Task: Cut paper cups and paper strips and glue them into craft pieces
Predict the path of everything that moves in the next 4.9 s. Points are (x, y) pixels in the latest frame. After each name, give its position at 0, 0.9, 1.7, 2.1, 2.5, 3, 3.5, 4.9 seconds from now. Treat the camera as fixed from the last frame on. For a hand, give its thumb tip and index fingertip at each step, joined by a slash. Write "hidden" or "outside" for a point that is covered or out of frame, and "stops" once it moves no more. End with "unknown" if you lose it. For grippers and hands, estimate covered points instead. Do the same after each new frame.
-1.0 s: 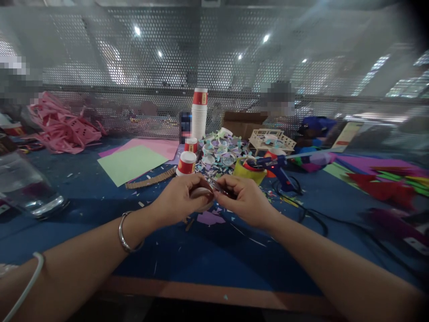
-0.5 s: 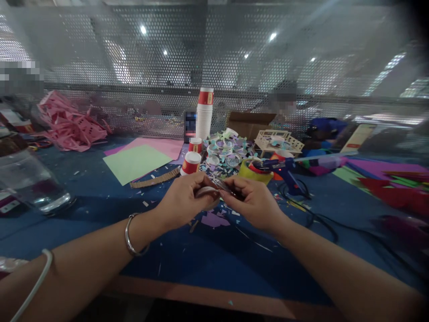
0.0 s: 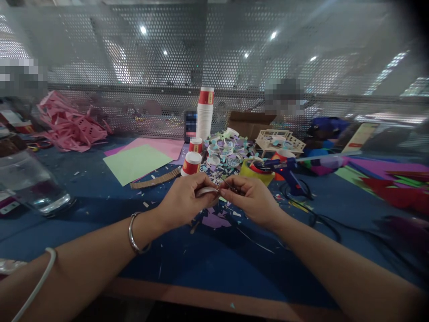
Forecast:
small metal thread snips: (228, 189) (228, 181) (230, 187) (232, 189) (232, 187) (232, 187) (232, 188) (238, 176)
left hand: (217, 196)/(215, 194) (213, 179)/(204, 173) (218, 185)/(209, 181) (220, 188)/(210, 183) (220, 186)/(210, 182) (221, 189)/(211, 184) (219, 189)/(209, 177) (216, 181)/(207, 170)
right hand: (219, 191)/(219, 193) (221, 186)/(222, 183) (223, 191)/(227, 193) (224, 194)/(227, 196) (224, 192)/(226, 194) (226, 192)/(227, 198) (226, 193)/(227, 196) (229, 181)/(236, 187)

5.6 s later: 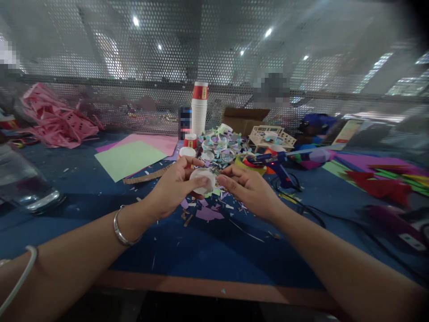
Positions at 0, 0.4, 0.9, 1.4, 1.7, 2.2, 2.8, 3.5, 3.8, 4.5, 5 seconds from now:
white round paper cup base: (202, 181) (209, 188) (214, 185) (211, 183) (211, 188) (209, 180) (213, 180) (213, 182) (220, 195) (213, 191) (206, 175)
small metal thread snips: (225, 173) (226, 174) (232, 173) (232, 175) (231, 178) (232, 170) (235, 174) (234, 174) (235, 180) (228, 179) (220, 181)
left hand: (211, 178)/(201, 165) (214, 188)/(213, 176) (218, 198)/(214, 171) (208, 165)/(214, 173) (212, 172)/(217, 185) (211, 194)/(213, 166) (218, 194)/(210, 164) (219, 194)/(210, 176) (225, 208)/(220, 186) (215, 205)/(212, 184) (208, 190)/(209, 163)
right hand: (217, 177)/(222, 184) (214, 183)/(219, 181) (219, 178)/(224, 179) (217, 181)/(223, 182) (215, 186)/(220, 185) (221, 175)/(224, 176) (218, 179)/(223, 180) (219, 183)/(223, 180) (217, 189)/(222, 185) (223, 180)/(223, 179) (216, 186)/(218, 192)

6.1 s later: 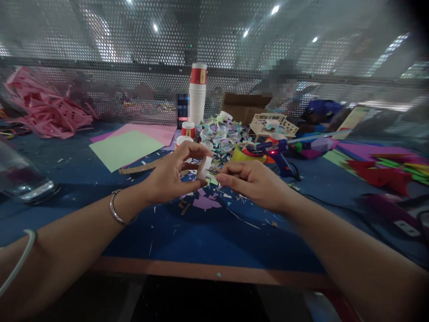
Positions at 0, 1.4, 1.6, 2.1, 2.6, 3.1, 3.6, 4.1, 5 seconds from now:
white round paper cup base: (204, 167) (203, 165) (202, 164) (203, 164) (201, 163) (203, 176) (203, 185) (203, 189) (204, 182)
left hand: (206, 185)/(210, 157) (209, 184)/(203, 156) (209, 182)/(202, 155) (209, 180)/(203, 154) (209, 181)/(200, 153) (209, 176)/(207, 180) (213, 184)/(209, 189) (217, 190)/(214, 193) (219, 180)/(212, 186)
right hand: (215, 177)/(225, 189) (214, 180)/(229, 189) (212, 182)/(227, 190) (212, 178)/(225, 190) (213, 178)/(227, 191) (213, 183)/(223, 179) (210, 184)/(217, 183) (212, 186)/(219, 187) (217, 177)/(225, 184)

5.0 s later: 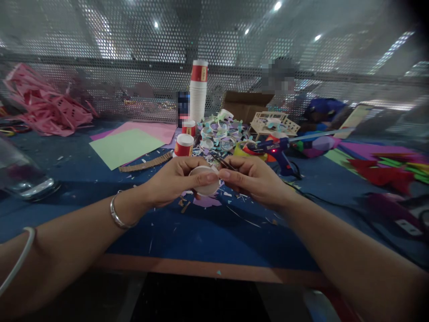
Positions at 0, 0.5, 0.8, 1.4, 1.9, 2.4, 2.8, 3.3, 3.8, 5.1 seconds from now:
white round paper cup base: (204, 180) (203, 170) (204, 173) (205, 177) (203, 175) (204, 174) (201, 173) (201, 177) (202, 180) (199, 174)
small metal thread snips: (225, 165) (224, 170) (225, 172) (226, 175) (226, 173) (230, 162) (228, 161) (221, 167) (218, 169) (218, 167)
left hand: (220, 177)/(213, 183) (211, 173)/(210, 174) (212, 177)/(213, 178) (215, 180)/(215, 179) (215, 179)/(211, 183) (215, 173)/(210, 175) (213, 171)/(208, 171) (214, 177)/(208, 179) stops
right hand: (218, 174)/(226, 182) (214, 177)/(220, 180) (213, 181)/(225, 183) (214, 183)/(227, 187) (217, 179)/(228, 186) (219, 165)/(231, 175) (218, 164)/(230, 175) (211, 170)/(220, 177) (210, 175)/(214, 177) (214, 179)/(217, 180)

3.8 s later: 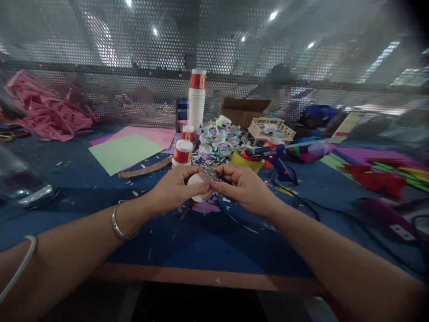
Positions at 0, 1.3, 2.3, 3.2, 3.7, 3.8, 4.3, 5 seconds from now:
white round paper cup base: (200, 187) (198, 181) (209, 182) (205, 181) (214, 186) (213, 184) (206, 173) (200, 168)
small metal thread snips: (216, 176) (216, 175) (225, 172) (225, 172) (228, 171) (228, 171) (226, 167) (217, 173)
left hand: (214, 187)/(208, 186) (211, 185)/(207, 183) (221, 210)/(216, 175) (223, 205)/(206, 170) (218, 175)/(212, 173) (217, 173)/(218, 179) (211, 191)/(211, 165) (198, 181)/(211, 160)
right hand: (209, 183)/(213, 184) (212, 186)/(215, 187) (217, 182)/(221, 184) (214, 181)/(216, 181) (220, 178)/(225, 180) (220, 178)/(226, 180) (216, 175)/(219, 172) (212, 177)/(215, 185)

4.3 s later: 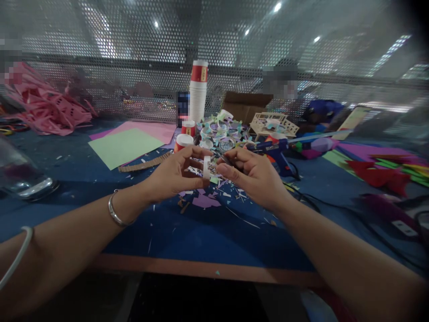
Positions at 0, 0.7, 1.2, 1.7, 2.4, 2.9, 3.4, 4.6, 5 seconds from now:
white round paper cup base: (206, 167) (201, 163) (201, 163) (200, 164) (200, 163) (200, 161) (207, 174) (199, 174) (198, 173)
small metal thread snips: (227, 161) (218, 167) (216, 168) (217, 169) (218, 169) (220, 167) (227, 164) (224, 163) (224, 166)
left hand: (212, 186)/(212, 159) (198, 176)/(212, 154) (194, 177)/(212, 156) (193, 175)/(214, 156) (196, 172)/(215, 156) (192, 165)/(215, 155) (214, 178)/(216, 185) (214, 175)/(208, 178) (212, 176)/(202, 176)
right hand: (217, 169)/(220, 167) (213, 171)/(216, 180) (213, 173)/(218, 185) (214, 171)/(219, 187) (214, 172)/(223, 189) (213, 175)/(222, 186) (213, 176)/(223, 175) (216, 170)/(220, 173) (213, 173)/(218, 175)

